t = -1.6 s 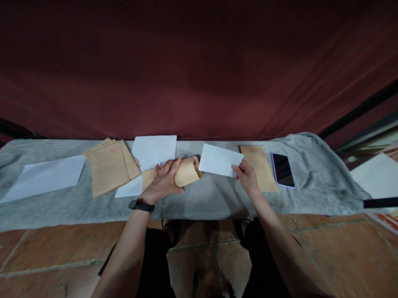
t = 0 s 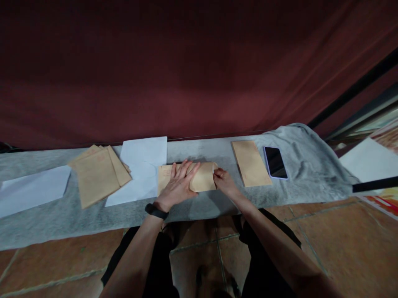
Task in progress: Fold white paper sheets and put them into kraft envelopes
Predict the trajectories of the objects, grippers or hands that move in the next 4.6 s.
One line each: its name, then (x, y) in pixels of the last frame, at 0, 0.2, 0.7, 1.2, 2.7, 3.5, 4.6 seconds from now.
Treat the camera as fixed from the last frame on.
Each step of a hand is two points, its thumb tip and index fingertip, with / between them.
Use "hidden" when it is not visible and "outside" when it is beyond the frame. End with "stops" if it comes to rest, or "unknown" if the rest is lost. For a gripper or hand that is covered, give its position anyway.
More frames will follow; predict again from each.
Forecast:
kraft envelope: (187, 177) (187, 177) (187, 178) (196, 168) (205, 170) stops
left hand: (196, 193)/(199, 164) (196, 192)/(199, 164) (196, 192)/(199, 164) (200, 181)/(189, 156) (213, 169)/(218, 161) (216, 193)/(218, 178) (204, 192)/(208, 187)
right hand: (211, 175)/(209, 181) (213, 175)/(211, 178) (212, 176)/(214, 177) (218, 172)/(217, 172) (220, 180)/(213, 181) (221, 176)/(213, 177) (213, 175)/(207, 169)

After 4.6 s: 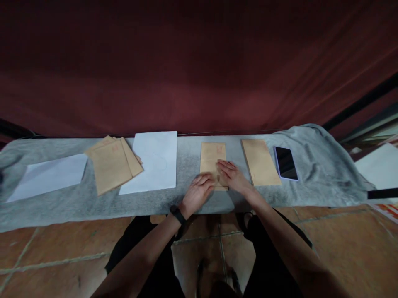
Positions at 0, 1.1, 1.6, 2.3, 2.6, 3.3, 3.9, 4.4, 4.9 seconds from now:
kraft envelope: (214, 166) (216, 159) (226, 161) (218, 164) stops
left hand: (212, 188)/(216, 183) (225, 182)/(211, 163) (217, 175)/(212, 172) (213, 185)/(217, 179) (227, 199)/(231, 185) (229, 207)/(231, 188) (226, 215)/(230, 194) (221, 215)/(227, 199) (217, 208)/(218, 191)
right hand: (221, 172)/(215, 165) (222, 182)/(223, 169) (221, 176)/(212, 179) (219, 173)/(216, 161) (219, 157)/(220, 148) (209, 169)/(204, 160) (216, 165)/(215, 155) (221, 192)/(218, 178) (229, 200)/(227, 188)

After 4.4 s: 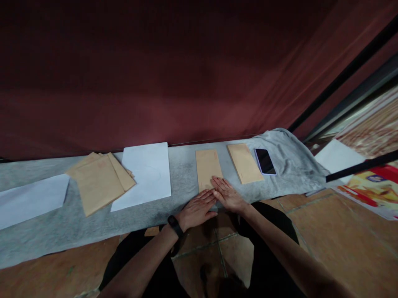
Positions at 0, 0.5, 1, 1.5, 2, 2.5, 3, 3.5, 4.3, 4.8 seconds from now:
kraft envelope: (209, 171) (209, 171) (210, 168) (246, 163) stops
white paper sheet: (144, 175) (144, 175) (144, 175) (144, 175) (144, 175) (144, 175) (145, 174) (193, 178) (203, 177) (203, 178)
left hand: (217, 214)/(221, 200) (213, 209)/(212, 193) (214, 205)/(213, 190) (213, 199)/(215, 183) (214, 199)/(216, 182) (186, 185)/(177, 174) (166, 187)/(165, 186) (216, 195)/(218, 193) (205, 183)/(206, 172) (180, 188)/(188, 177)
right hand: (215, 193)/(211, 181) (222, 200)/(220, 189) (223, 186)/(222, 185) (255, 173)/(260, 174) (260, 177)/(260, 175) (261, 176)/(262, 173) (241, 176)/(237, 173) (216, 179)/(212, 182) (207, 180)/(203, 171) (220, 181)/(216, 172)

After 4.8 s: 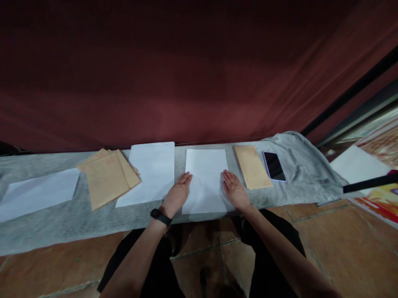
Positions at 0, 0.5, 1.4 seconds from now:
white paper sheet: (207, 180) (208, 181) (210, 169)
left hand: (183, 189)/(192, 177) (181, 199)/(194, 185) (191, 178)/(191, 181)
right hand: (225, 184)/(221, 174) (238, 199)/(224, 187) (228, 174)/(229, 167)

